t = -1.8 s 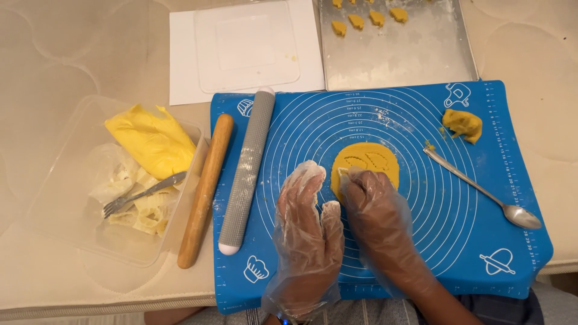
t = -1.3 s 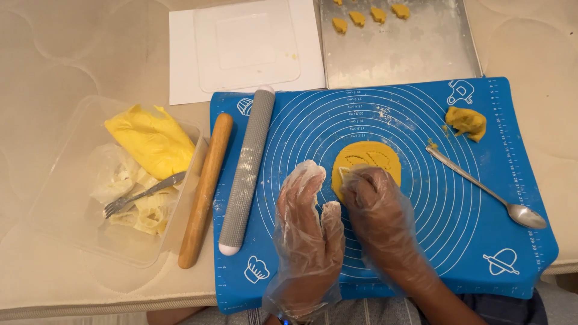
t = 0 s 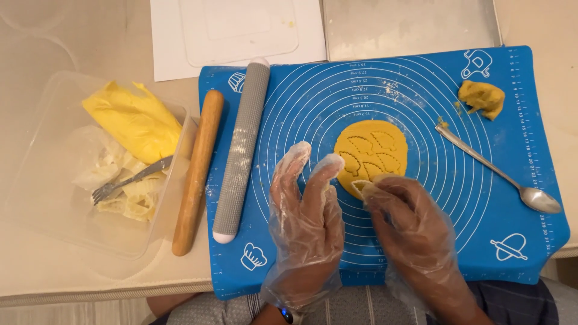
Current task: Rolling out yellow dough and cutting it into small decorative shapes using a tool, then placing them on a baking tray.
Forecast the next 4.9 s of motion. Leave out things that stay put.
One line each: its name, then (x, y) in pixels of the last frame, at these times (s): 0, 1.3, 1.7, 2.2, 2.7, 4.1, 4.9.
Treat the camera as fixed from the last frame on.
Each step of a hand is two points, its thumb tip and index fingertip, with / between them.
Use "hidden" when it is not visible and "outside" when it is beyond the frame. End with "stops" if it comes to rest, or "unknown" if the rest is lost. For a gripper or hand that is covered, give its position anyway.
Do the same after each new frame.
small white cookie cutter: (362, 188) (367, 188) (367, 189) (367, 188) (364, 186) (490, 174) (490, 174)
left hand: (326, 187)/(336, 163) (314, 193)/(341, 170) (323, 186)/(354, 166) (318, 182)/(356, 168) (312, 191)/(343, 161) (175, 131)/(152, 136) (118, 148)/(106, 154)
right hand: (369, 201)/(376, 192) (468, 161)/(476, 157) (381, 214)/(385, 203) (370, 204)/(377, 195) (371, 200)/(375, 191) (519, 116)/(522, 103) (473, 144)/(473, 138)

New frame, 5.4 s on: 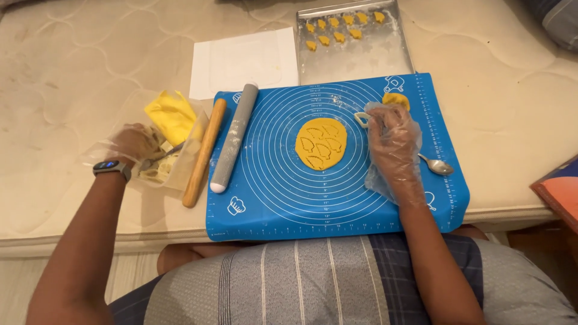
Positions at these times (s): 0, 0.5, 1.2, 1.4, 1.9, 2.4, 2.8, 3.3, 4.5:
left hand: (163, 143)/(149, 144) (184, 67)/(179, 78) (318, 89)/(311, 89) (330, 85)/(319, 84) (328, 89)/(321, 97) (319, 104)/(314, 102) (332, 118)/(325, 106) (315, 132)/(310, 116) (326, 139)/(321, 135)

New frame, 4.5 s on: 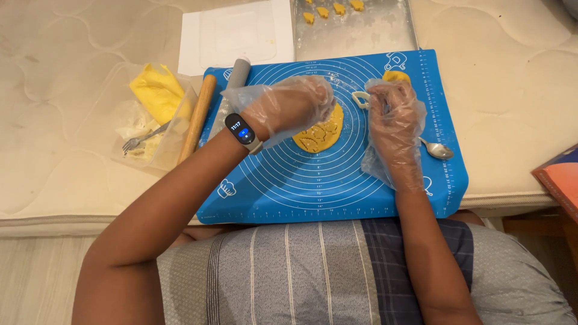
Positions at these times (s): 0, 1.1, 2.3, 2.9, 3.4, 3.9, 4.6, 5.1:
long metal spoon: (424, 143) (424, 143) (424, 143) (392, 122) (401, 133) (400, 120) (396, 110) (393, 110)
left hand: (323, 118)/(318, 114) (319, 106)/(318, 105) (333, 94)/(322, 92) (289, 123)/(289, 99) (269, 137)/(274, 119) (296, 94)/(298, 99) (316, 106)/(316, 103) (321, 104)/(321, 101)
right hand: (376, 93)/(371, 90) (375, 93)/(372, 90) (374, 92)/(373, 90) (402, 126)/(405, 121) (419, 132)/(422, 144) (406, 132)/(408, 138) (390, 126)/(394, 126) (382, 124)/(387, 127)

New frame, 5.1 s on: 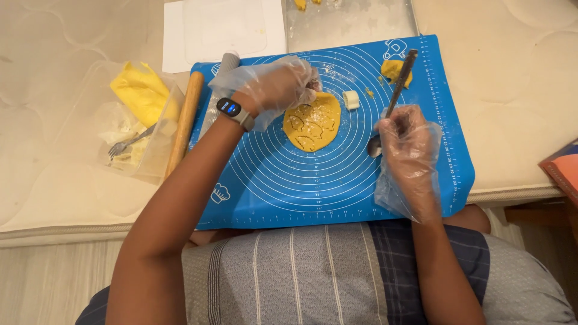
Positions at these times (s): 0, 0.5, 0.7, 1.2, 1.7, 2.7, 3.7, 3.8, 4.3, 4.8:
long metal spoon: (393, 103) (361, 95) (342, 89) (330, 89) (332, 89) (329, 94) (384, 100) (383, 101) (388, 103) (391, 102)
left hand: (315, 97)/(315, 94) (316, 99)/(318, 92) (313, 99)/(320, 91) (302, 106)/(309, 91) (299, 102)/(305, 89) (321, 120)/(323, 104) (266, 115)/(262, 100) (282, 112)/(282, 101) (296, 111)/(292, 105) (299, 119)/(300, 112)
right hand: (381, 118)/(387, 121) (341, 110)/(349, 101) (319, 110)/(327, 93) (319, 108)/(322, 103) (318, 108)/(323, 103) (308, 116)/(318, 110) (370, 100)/(370, 104) (370, 100)/(368, 104) (373, 106)/(369, 110) (375, 105)/(372, 109)

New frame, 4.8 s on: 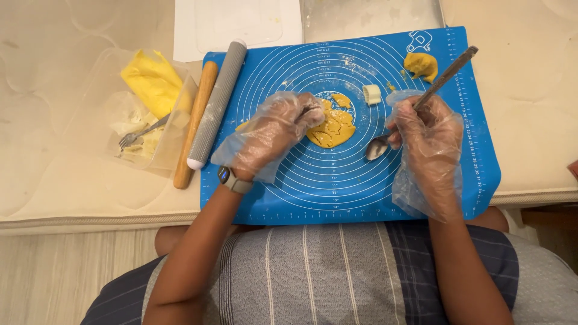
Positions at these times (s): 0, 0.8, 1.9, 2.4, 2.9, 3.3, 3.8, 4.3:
long metal spoon: (422, 101) (421, 102) (424, 101) (422, 101) (426, 102) (423, 105) (429, 108) (420, 122)
yellow dough scrap: (313, 112) (258, 123) (241, 122) stops
yellow dough strip: hidden hidden (310, 120) (316, 123) (303, 125) (258, 128) hidden hidden
left hand: (318, 116)/(318, 108) (275, 125)/(258, 118) (321, 129)/(300, 124) (324, 122)/(316, 118) (303, 113)/(300, 98) (261, 131)/(250, 113) (291, 120)/(283, 109) (281, 117)/(284, 105)
right hand: (401, 103)/(396, 107) (403, 101)/(397, 105) (407, 96)/(401, 103) (406, 97)/(401, 103) (411, 95)/(406, 98) (411, 95)/(408, 98) (419, 99)/(422, 95) (408, 108)/(422, 109)

